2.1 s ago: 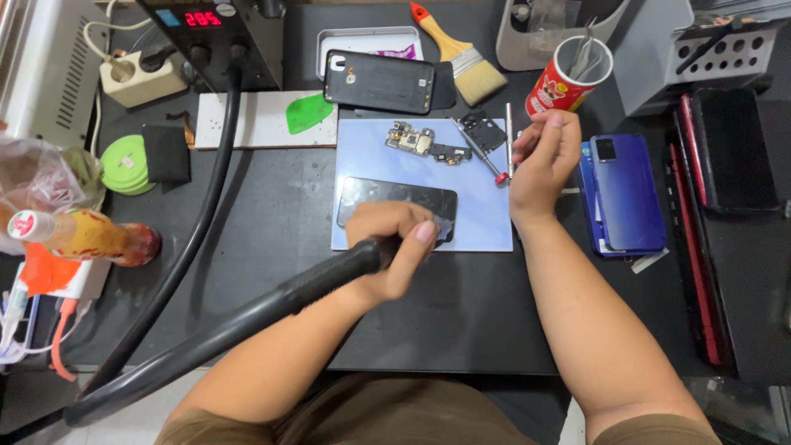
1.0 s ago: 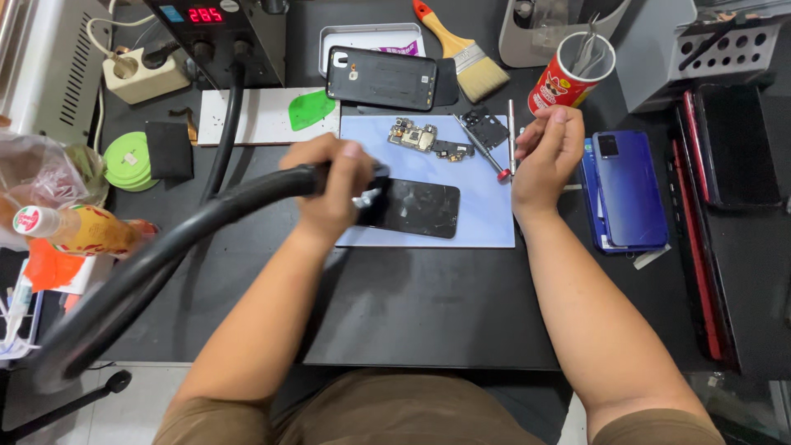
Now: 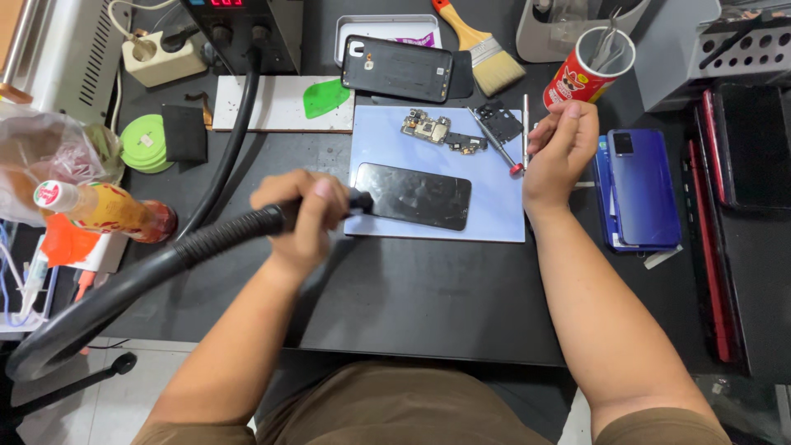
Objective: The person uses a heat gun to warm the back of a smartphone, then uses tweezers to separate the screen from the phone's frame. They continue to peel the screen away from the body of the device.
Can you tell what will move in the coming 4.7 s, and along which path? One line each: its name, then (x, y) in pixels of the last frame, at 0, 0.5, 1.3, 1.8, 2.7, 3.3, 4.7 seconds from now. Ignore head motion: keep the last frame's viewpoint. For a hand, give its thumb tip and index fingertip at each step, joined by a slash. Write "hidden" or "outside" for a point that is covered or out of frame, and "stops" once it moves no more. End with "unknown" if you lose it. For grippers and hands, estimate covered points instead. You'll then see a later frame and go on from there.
black heat gun with hose: (303, 213) (333, 163) (325, 248) (283, 180) (375, 249) (259, 213) (168, 145)
left hand: (325, 180)/(315, 215) (365, 128)/(358, 163) (369, 217)/(353, 246) (310, 143)/(305, 179) (423, 223)/(402, 249) (289, 175)/(285, 209) (178, 128)/(178, 65)
right hand: (576, 106)/(552, 112) (576, 106)/(552, 112) (579, 104)/(555, 111) (581, 102)/(555, 110) (579, 102)/(555, 109) (578, 102)/(553, 110) (316, 127)/(287, 133)

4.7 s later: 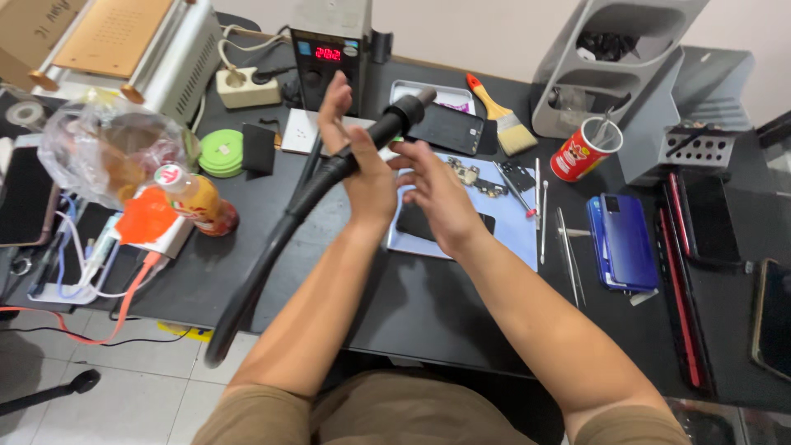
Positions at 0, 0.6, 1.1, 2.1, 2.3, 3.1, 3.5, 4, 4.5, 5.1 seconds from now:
black heat gun with hose: (381, 132) (361, 49) (383, 34) (385, 21) (386, 17) (392, 33) stops
black smartphone body frame: (426, 222) (426, 222) (426, 222) (426, 222) (426, 222) (426, 222) (426, 222) (452, 233) (471, 218) (418, 227)
left hand: (355, 127)/(346, 86) (374, 147)/(362, 128) (395, 241)/(395, 243) (380, 94)/(374, 68) (380, 95)/(374, 66) (376, 233)/(361, 203) (360, 303)/(346, 292) (379, 262)/(359, 239) (452, 188)/(444, 166) (445, 190)/(433, 169)
right hand: (423, 146)/(390, 149) (367, 58)/(356, 67) (393, 41)/(393, 42) (388, 61)/(396, 67) (397, 91)/(402, 92) (481, 258)/(499, 211) (480, 256)/(498, 198) (489, 260)/(494, 190) (492, 243)/(496, 184) (430, 246)/(446, 189)

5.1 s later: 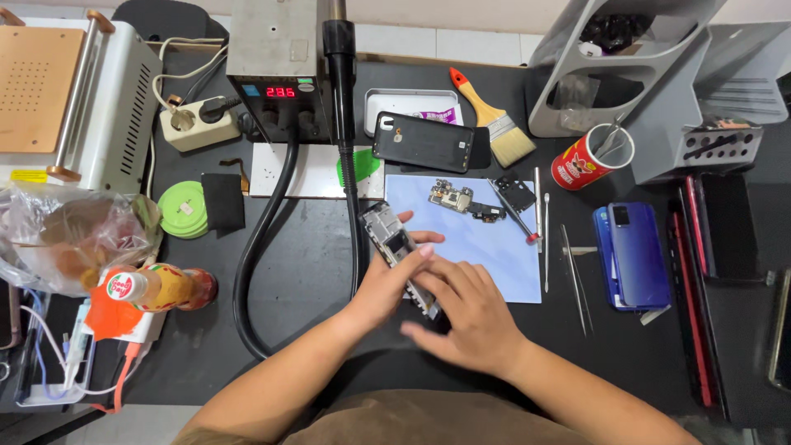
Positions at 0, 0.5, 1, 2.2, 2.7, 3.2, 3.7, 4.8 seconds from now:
black smartphone body frame: (400, 257) (415, 278) (455, 308) (439, 266) (412, 263) (413, 265) (401, 270) (396, 270)
long metal tweezers: (576, 278) (576, 278) (576, 278) (576, 278) (575, 271) (575, 264) (574, 259) (588, 219)
left hand: (424, 249)/(410, 213) (446, 307)/(427, 246) (453, 305)/(483, 326) (445, 309)/(444, 229) (410, 252)/(416, 206) (409, 250)/(416, 208) (373, 243)/(421, 208) (361, 248)/(421, 207)
right hand: (412, 325)/(424, 270) (484, 286)/(470, 263) (483, 289)/(454, 280) (440, 306)/(449, 249) (526, 250)/(546, 229) (561, 249)/(572, 250) (576, 281)/(591, 271) (582, 240)/(563, 230)

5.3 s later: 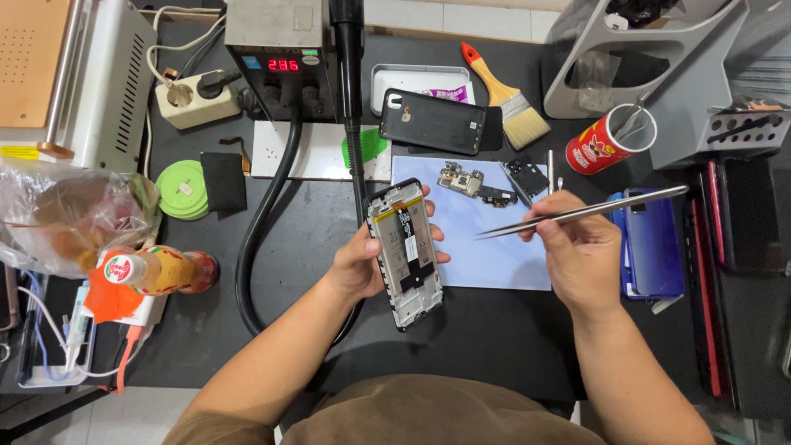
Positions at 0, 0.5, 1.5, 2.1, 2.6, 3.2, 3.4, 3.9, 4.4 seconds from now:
black smartphone body frame: (405, 255) (407, 272) (425, 235) (445, 238) stops
long metal tweezers: (581, 213) (531, 251) (528, 249) (523, 236) (528, 238) (527, 245) (528, 247) (609, 295) (553, 303)
left hand: (376, 246)/(427, 188) (372, 262)/(442, 219) (437, 282)/(425, 198) (453, 277)/(444, 203) (454, 279)/(448, 205) (452, 282)/(435, 205) (451, 282)/(433, 206) (459, 274)/(427, 207) (464, 274)/(423, 213)
right hand: (542, 226)/(538, 209) (485, 246)/(496, 239) (498, 251)/(504, 242) (509, 242)/(509, 237) (509, 245)/(509, 242) (510, 249)/(510, 244) (512, 251)/(512, 246) (552, 273)/(565, 262) (500, 265)/(505, 257)

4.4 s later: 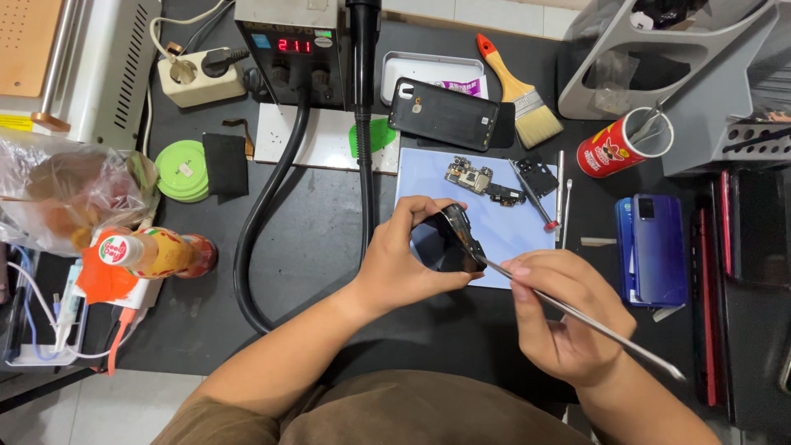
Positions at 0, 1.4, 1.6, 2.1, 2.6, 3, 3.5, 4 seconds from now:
black smartphone body frame: (461, 239) (456, 240) (453, 235) (449, 235) (450, 239) (442, 243) (448, 242) (449, 238)
long metal tweezers: (581, 316) (562, 214) (559, 276) (556, 232) (623, 212) (584, 200) (586, 216) (586, 243)
left hand: (475, 275)/(437, 209) (468, 277)/(423, 225) (469, 276)/(421, 224) (468, 274)/(422, 224) (463, 273)/(419, 223) (461, 271)/(418, 225) (457, 276)/(439, 214) (444, 279)/(439, 208)
right hand: (519, 269)/(526, 262) (516, 229)/(510, 223) (506, 262)/(506, 255) (510, 244)/(506, 233) (610, 216)/(612, 193) (588, 218)/(590, 207) (586, 229)/(593, 217) (441, 285)/(471, 194)

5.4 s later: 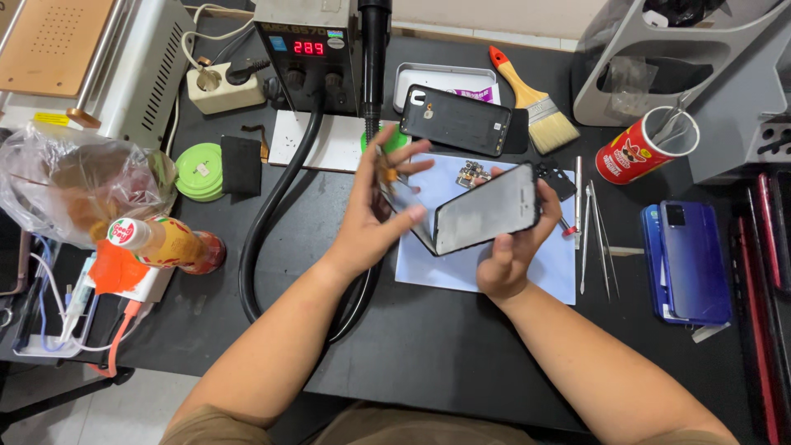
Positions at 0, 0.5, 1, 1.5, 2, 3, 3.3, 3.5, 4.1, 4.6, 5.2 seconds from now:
black smartphone body frame: (486, 210) (507, 211) (514, 207) (516, 209) (522, 214) (542, 235) (538, 231) (535, 234) (526, 221) (520, 218) (502, 221)
phone screen with orange flex cable: (404, 204) (376, 191) (382, 204) (398, 209) (422, 224) (423, 218) (422, 228) (424, 231) (426, 230) (420, 201) (420, 201)
left hand: (422, 213)/(391, 128) (352, 174)/(368, 130) (344, 171)/(402, 154) (371, 169)/(406, 159) (416, 188)/(413, 162) (416, 201)/(390, 144) (415, 214)/(403, 155) (414, 216)/(410, 158) (417, 219)/(416, 166) (471, 256)/(455, 196) (465, 251)/(428, 168)
right hand: (500, 232)/(537, 179) (528, 241)/(548, 180) (547, 222)/(556, 173) (553, 225)/(552, 172) (565, 227)/(559, 172) (608, 210)/(538, 177) (594, 202)/(531, 178) (593, 200)/(530, 175) (569, 199)/(511, 175) (568, 199)/(511, 179) (530, 252)/(562, 183)

